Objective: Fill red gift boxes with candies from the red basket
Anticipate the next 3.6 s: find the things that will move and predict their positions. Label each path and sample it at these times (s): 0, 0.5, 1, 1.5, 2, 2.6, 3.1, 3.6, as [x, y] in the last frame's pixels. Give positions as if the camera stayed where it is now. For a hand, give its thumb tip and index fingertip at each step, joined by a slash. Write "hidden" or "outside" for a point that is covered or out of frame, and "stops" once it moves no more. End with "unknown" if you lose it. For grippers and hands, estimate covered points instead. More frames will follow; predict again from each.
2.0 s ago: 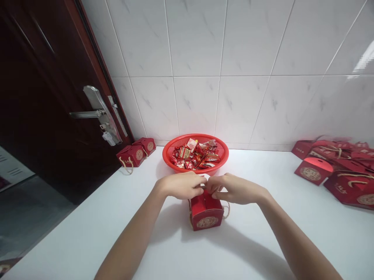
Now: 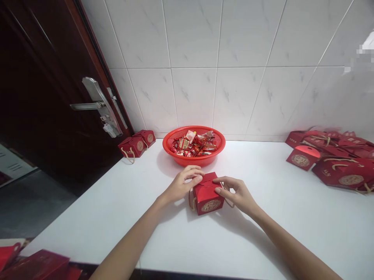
red gift box with gold rope handles: [207, 194] [208, 194] [210, 194] [219, 180] [222, 177] [224, 172] [225, 170] [258, 166]
left hand: [202, 177]/[204, 176] [194, 193]/[196, 181] [186, 175]/[192, 167] [215, 165]/[217, 156] [222, 155]/[221, 143] [225, 165]/[224, 158] [225, 157]/[223, 145] [225, 192]/[215, 196]
right hand: [214, 187]/[211, 184] [215, 187]/[212, 185] [218, 180]/[217, 177] [214, 154]/[212, 151] [218, 148]/[217, 139] [223, 141]/[222, 137] [234, 137]/[230, 132] [262, 145]/[263, 139]

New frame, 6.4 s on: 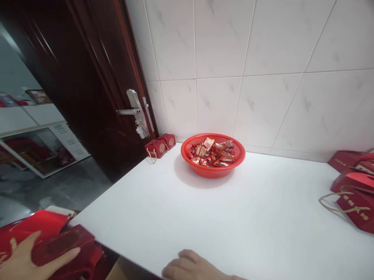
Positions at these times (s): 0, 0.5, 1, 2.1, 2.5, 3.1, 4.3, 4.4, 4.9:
red gift box with red rope handles: hidden hidden [144, 202] [207, 204] [209, 203] [207, 202] [210, 197] stops
right hand: outside/[161, 277] outside outside [214, 188]/[207, 183] [225, 185]/[218, 180] [219, 191]/[212, 193] [229, 201]/[222, 176] [230, 201]/[223, 176] [231, 192]/[226, 178]

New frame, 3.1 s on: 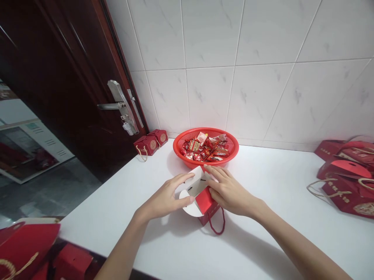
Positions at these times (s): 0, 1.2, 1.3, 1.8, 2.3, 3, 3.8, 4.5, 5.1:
red gift box with red rope handles: [202, 198] [205, 192] [206, 191] [205, 189] [201, 179] stops
left hand: [194, 197]/[196, 175] [198, 194]/[194, 169] [197, 193]/[192, 169] [195, 184]/[193, 167] [187, 163]/[185, 160] [203, 146]/[204, 147] [208, 138]/[213, 140] [218, 145]/[218, 142] [221, 145]/[221, 144]
right hand: [213, 187]/[206, 189] [224, 195]/[216, 171] [225, 196]/[217, 171] [226, 187]/[220, 173] [229, 171]/[232, 179] [219, 173]/[223, 181] stops

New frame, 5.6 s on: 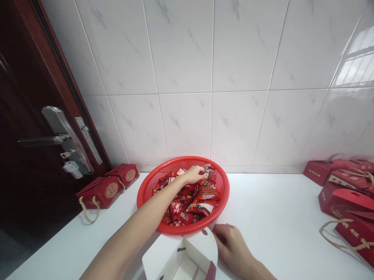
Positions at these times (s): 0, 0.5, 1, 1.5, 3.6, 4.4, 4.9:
bunch of red wrapped candies: [207, 170] [205, 164] [194, 159] [195, 170] [203, 169] stops
left hand: [208, 177]/[202, 178] [208, 169]/[204, 171] [199, 168]/[198, 169] [196, 172]/[195, 171] unknown
right hand: [209, 231]/[220, 245] [224, 213]/[227, 230] [194, 165]/[195, 164] [192, 170]/[190, 167] [200, 164]/[202, 168] [200, 165]/[200, 168] [198, 166]/[199, 169]

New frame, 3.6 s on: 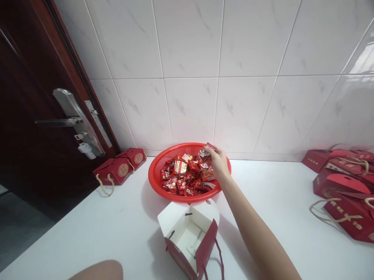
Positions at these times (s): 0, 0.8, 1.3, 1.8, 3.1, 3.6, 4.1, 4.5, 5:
bunch of red wrapped candies: [207, 151] [207, 151] [205, 152] [202, 153] [197, 156] [204, 154] [203, 153] stops
right hand: [205, 146]/[206, 150] [205, 147]/[204, 150] [203, 148]/[203, 152] [200, 150]/[200, 153] [190, 157]/[192, 155] [198, 153]/[201, 151] [198, 152]/[200, 151] [198, 149]/[200, 150] [198, 149]/[199, 150]

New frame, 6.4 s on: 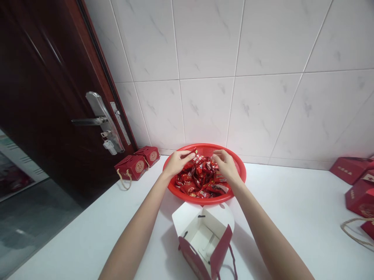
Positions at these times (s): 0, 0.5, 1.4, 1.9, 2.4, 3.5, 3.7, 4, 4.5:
bunch of red wrapped candies: [215, 160] [215, 148] [232, 148] [226, 148] [223, 148] [217, 153] stops
left hand: [197, 154]/[196, 160] [196, 153]/[199, 157] [197, 166]/[199, 163] [199, 156]/[196, 150] [187, 193]/[195, 181] [195, 166]/[205, 154] [197, 162]/[203, 153] [197, 179]/[197, 180] [192, 197]/[193, 191]
right hand: [211, 155]/[212, 154] [213, 150]/[215, 148] [229, 148]/[232, 148] [224, 148]/[225, 147] [222, 148]/[223, 147] [217, 150]/[217, 152] [216, 150]/[216, 152] stops

